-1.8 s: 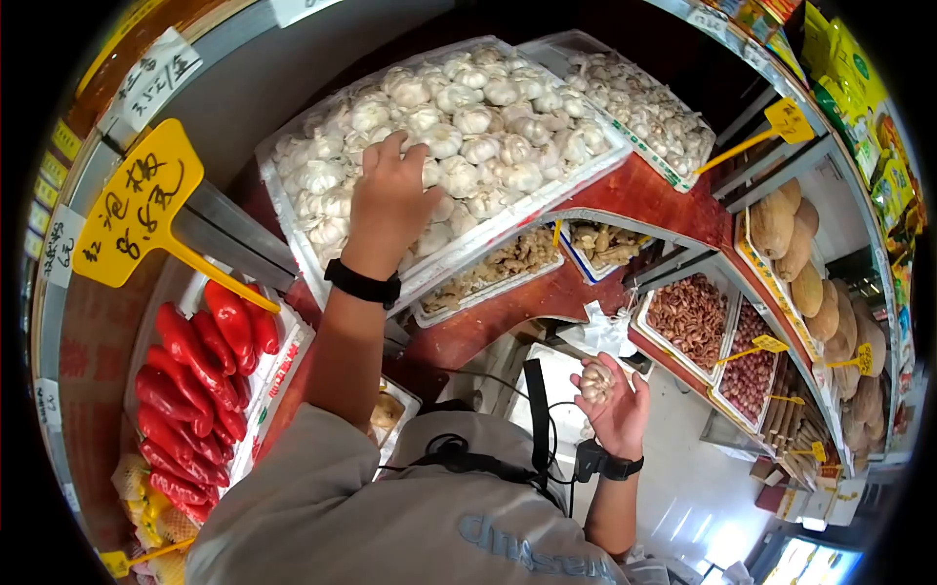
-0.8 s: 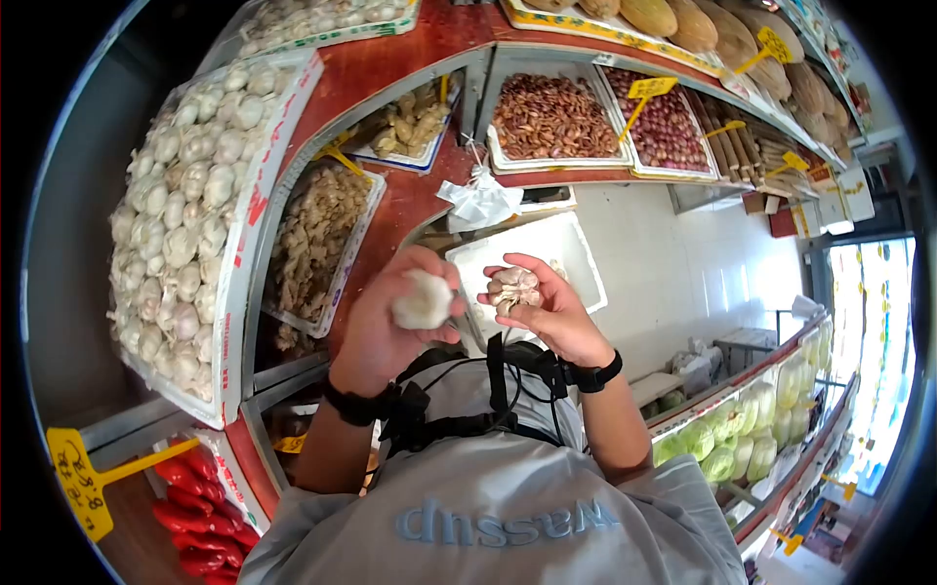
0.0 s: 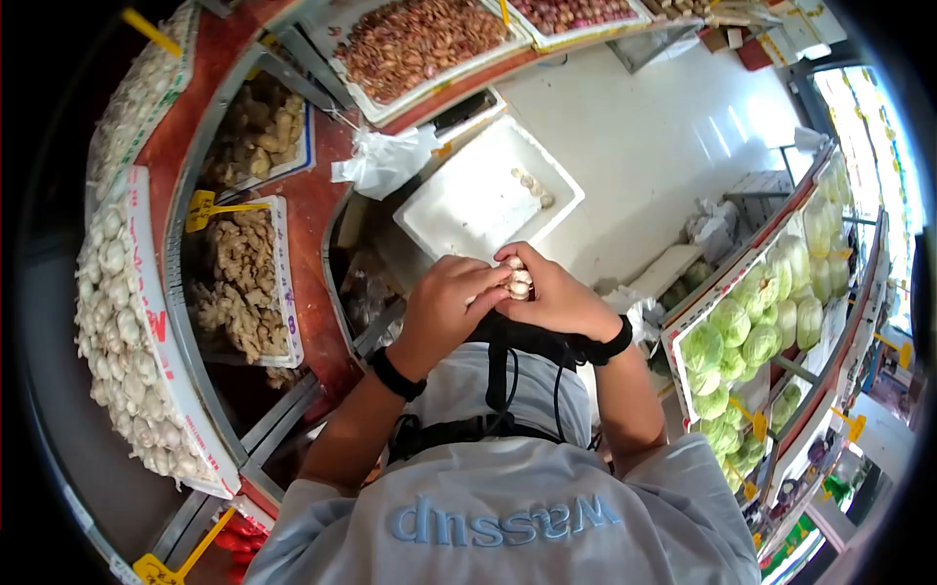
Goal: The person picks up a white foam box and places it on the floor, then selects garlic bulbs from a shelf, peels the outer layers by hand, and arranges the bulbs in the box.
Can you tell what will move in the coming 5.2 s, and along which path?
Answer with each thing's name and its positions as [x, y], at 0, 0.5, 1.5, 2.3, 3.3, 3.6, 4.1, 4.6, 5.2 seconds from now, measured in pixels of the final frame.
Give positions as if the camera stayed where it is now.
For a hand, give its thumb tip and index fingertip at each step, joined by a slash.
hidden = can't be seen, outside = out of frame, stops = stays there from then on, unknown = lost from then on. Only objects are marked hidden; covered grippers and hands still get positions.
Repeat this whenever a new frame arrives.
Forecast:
pinkish garlic bulb: [517, 278] [539, 231] [490, 213] [504, 208] [504, 160] [502, 163] [506, 165] stops
white garlic bulb: hidden hidden [479, 220] hidden hidden hidden hidden [483, 176] [481, 179]
left hand: [500, 288]/[503, 269] [514, 237]/[515, 237] [490, 226]/[491, 213] [469, 223]/[470, 215] [460, 232]/[457, 227] [466, 233]/[463, 226] [468, 231]/[465, 226] [463, 222]/[463, 216] [464, 208]/[467, 187]
right hand: [502, 301]/[501, 259] [527, 251]/[528, 227] [493, 214]/[488, 216] [501, 216]/[503, 209] [504, 161]/[505, 156] [506, 166]/[505, 161] [513, 171]/[508, 162] [486, 178]/[482, 169] [478, 181]/[484, 174]

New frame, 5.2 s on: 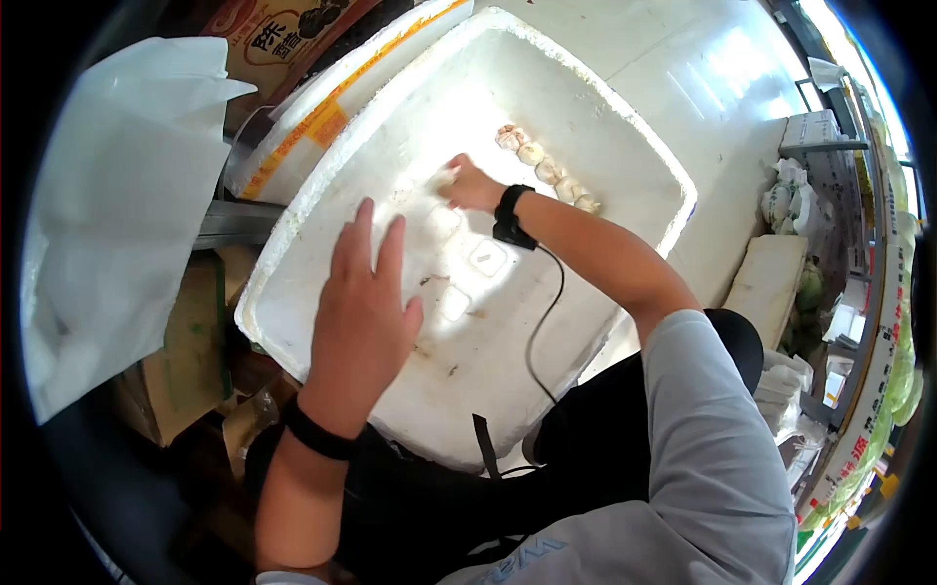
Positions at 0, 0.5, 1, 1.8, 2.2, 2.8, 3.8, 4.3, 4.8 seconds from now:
white garlic bulb: [442, 181] [466, 158] hidden hidden hidden hidden hidden hidden hidden
left hand: [408, 295]/[398, 219] [424, 337]/[419, 275] [428, 370]/[421, 312] [354, 274]/[356, 263] unknown
right hand: [435, 189]/[447, 169] [467, 157]/[464, 143] [467, 133]/[463, 120] [483, 411]/[475, 409] [541, 281]/[516, 284] [505, 275]/[495, 281] [494, 307]/[484, 305] [498, 305]/[486, 301] [505, 322]/[488, 317]

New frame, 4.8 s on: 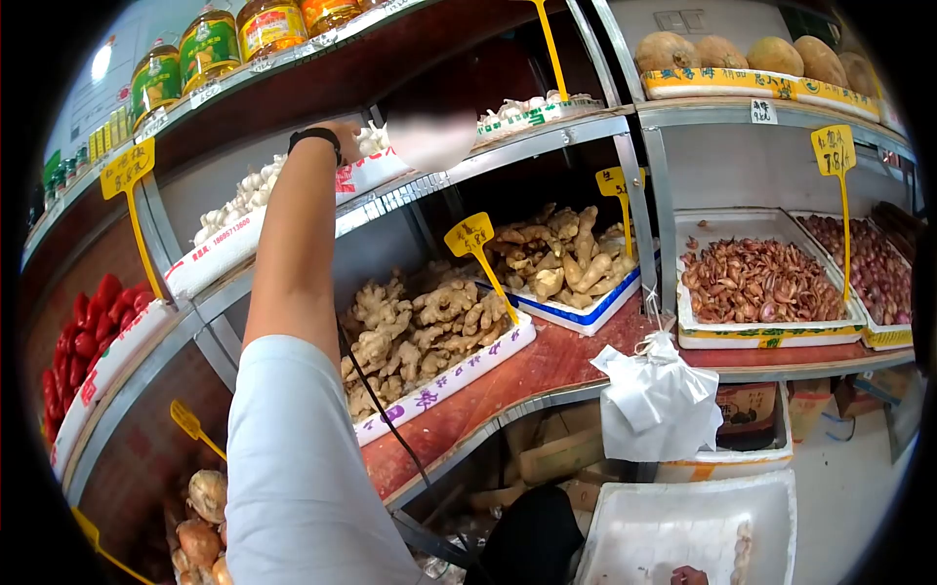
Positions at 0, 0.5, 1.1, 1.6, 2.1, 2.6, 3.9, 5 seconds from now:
garlic bulb with exposed cloves: hidden hidden hidden hidden [471, 36] [747, 469] [702, 553] [689, 547]
cream garlic bulb: hidden hidden hidden hidden [444, 21] [754, 443] [690, 545] hidden
large white garlic bulb: hidden hidden [313, 109] [289, 99] [421, 58] [721, 469] hidden [656, 555]
left hand: [354, 160]/[357, 131] [349, 156]/[350, 128] [334, 120]/[316, 93] [307, 89]/[285, 80] [404, 23]/[451, 4] [729, 443]/[753, 424] [693, 557]/[705, 546] [686, 554]/[677, 556]
right hand: [680, 577]/[676, 573] [674, 581]/[675, 574] [677, 578]/[678, 573] [676, 577]/[677, 572] [675, 571]/[676, 569] [717, 549]/[716, 545] [717, 545]/[703, 546] [695, 552]/[702, 543]

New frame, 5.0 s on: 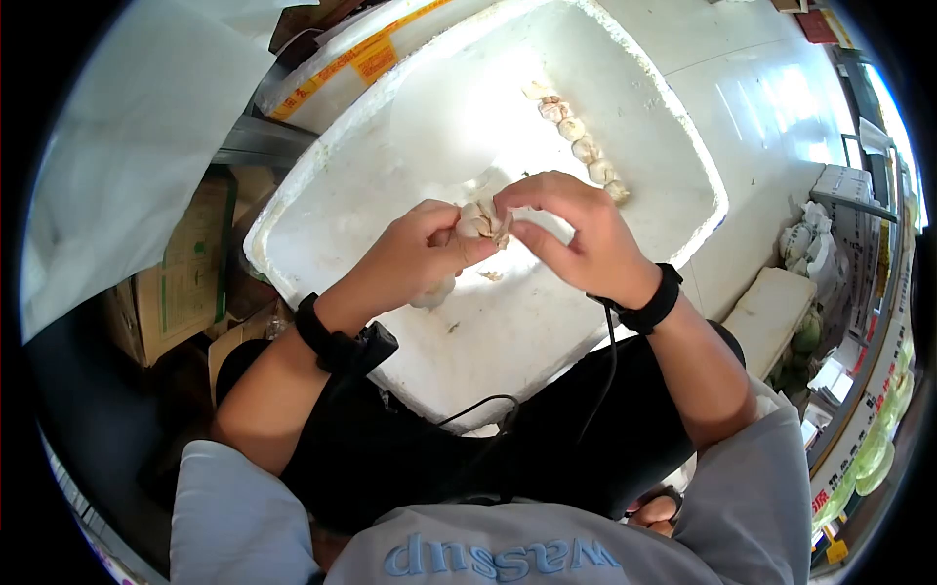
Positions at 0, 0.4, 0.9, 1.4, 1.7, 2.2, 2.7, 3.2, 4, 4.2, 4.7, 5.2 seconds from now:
garlic bulb with exposed cloves: [482, 225] [480, 241] [476, 243] [486, 255] [488, 249] [487, 250] [487, 241] [536, 161] [513, 73] [516, 75] hidden hidden
cream garlic bulb: hidden hidden hidden hidden hidden hidden [462, 262] [447, 283] [421, 319] [427, 310] [432, 270] [519, 254]
large white garlic bulb: [430, 290] [421, 294] [416, 293] [421, 302] [423, 299] [423, 299] [426, 292] [467, 314] [446, 316] [440, 316] [425, 317] [484, 305]
left hand: [490, 243]/[473, 247] [491, 247]/[486, 261] [487, 252]/[477, 260] [491, 274]/[465, 276] [483, 271]/[473, 253] [490, 274]/[465, 266] [490, 228]/[486, 247] [500, 255]/[513, 261] [442, 336]/[460, 316] [446, 328]/[464, 310] [448, 259]/[472, 249] [510, 258]/[542, 221]
right hand: [511, 235]/[509, 206] [508, 244]/[490, 221] [509, 236]/[498, 221] [524, 221]/[524, 217] [536, 206]/[537, 204] [521, 226]/[515, 217] [515, 268]/[493, 196] [526, 164]/[538, 150] [513, 72]/[522, 64] [521, 75]/[523, 67] [553, 77]/[541, 76] [588, 178]/[534, 176]

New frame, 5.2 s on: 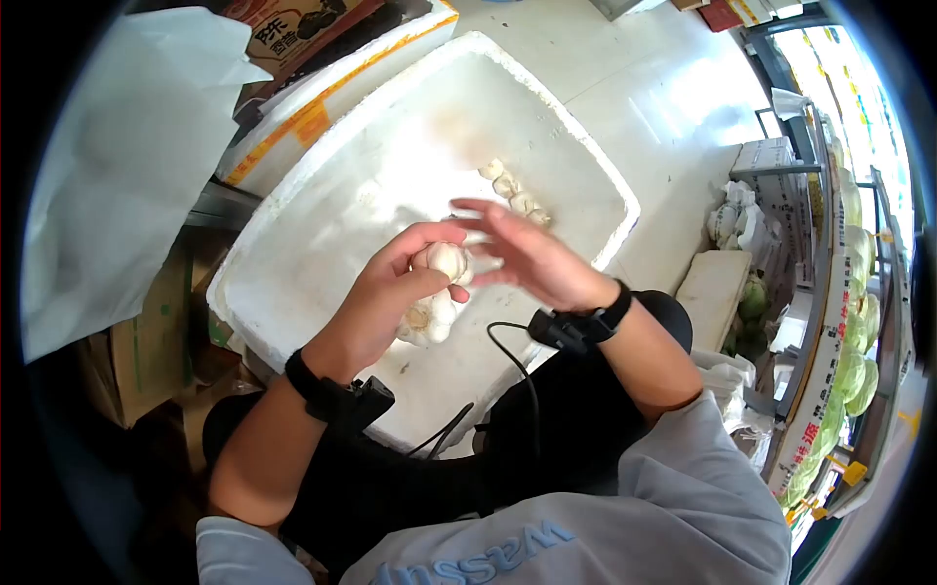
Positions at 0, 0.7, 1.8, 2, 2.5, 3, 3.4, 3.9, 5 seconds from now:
cream garlic bulb: [445, 263] [481, 202] [421, 142] [422, 142] [423, 140] [425, 139] [425, 139] [425, 139] hidden
large white garlic bulb: [426, 316] [394, 268] [258, 272] [265, 272] [291, 220] [346, 213] [425, 179] [443, 155] hidden
left hand: [441, 273]/[462, 240] [384, 221]/[409, 207] [221, 231]/[247, 216] [229, 228]/[259, 215] [252, 205]/[280, 187] [319, 200]/[343, 202] [350, 216]/[348, 188] [355, 228]/[364, 199] [279, 159]/[291, 143]
right hand: [491, 197]/[452, 207] [472, 198]/[452, 188] [417, 148]/[425, 135] [420, 153]/[424, 147] [360, 156]/[348, 150] [370, 237]/[344, 189] [411, 171]/[428, 164] [443, 160]/[449, 151] [583, 207]/[571, 227]

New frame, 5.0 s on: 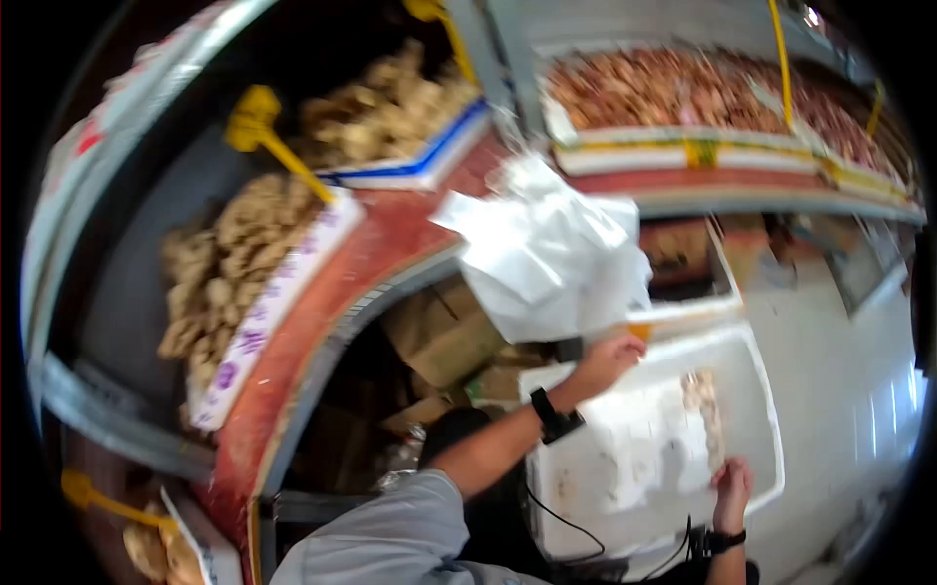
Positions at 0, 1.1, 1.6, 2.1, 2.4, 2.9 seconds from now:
right hand: [738, 455]/[727, 464] [704, 452]/[698, 450] [697, 461]/[690, 457] [695, 466]/[690, 464] [688, 463]/[682, 459] [683, 459]/[678, 456]

